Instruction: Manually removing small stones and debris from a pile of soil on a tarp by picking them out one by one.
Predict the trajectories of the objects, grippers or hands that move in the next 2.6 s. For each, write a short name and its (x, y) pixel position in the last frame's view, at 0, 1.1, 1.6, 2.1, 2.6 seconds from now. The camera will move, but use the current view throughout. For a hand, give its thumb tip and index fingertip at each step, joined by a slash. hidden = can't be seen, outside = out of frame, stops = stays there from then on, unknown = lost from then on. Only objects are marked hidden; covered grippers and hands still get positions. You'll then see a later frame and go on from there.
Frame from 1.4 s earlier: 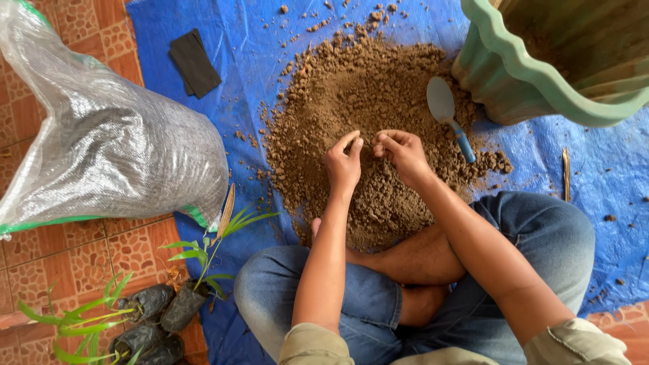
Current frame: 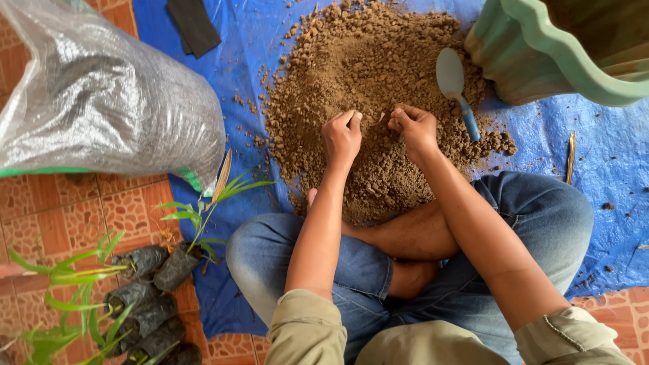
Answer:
small soil clod: hidden (265, 144) (278, 142) (373, 105) (381, 102)
left hand: (356, 112)/(358, 114) (287, 149)/(275, 137) (283, 146)/(281, 139) (370, 100)/(364, 89) (378, 98)/(375, 90)
right hand: (401, 106)/(399, 108) (401, 112)/(401, 109) (398, 104)/(405, 92) (379, 110)/(382, 98) (380, 108)/(384, 97)

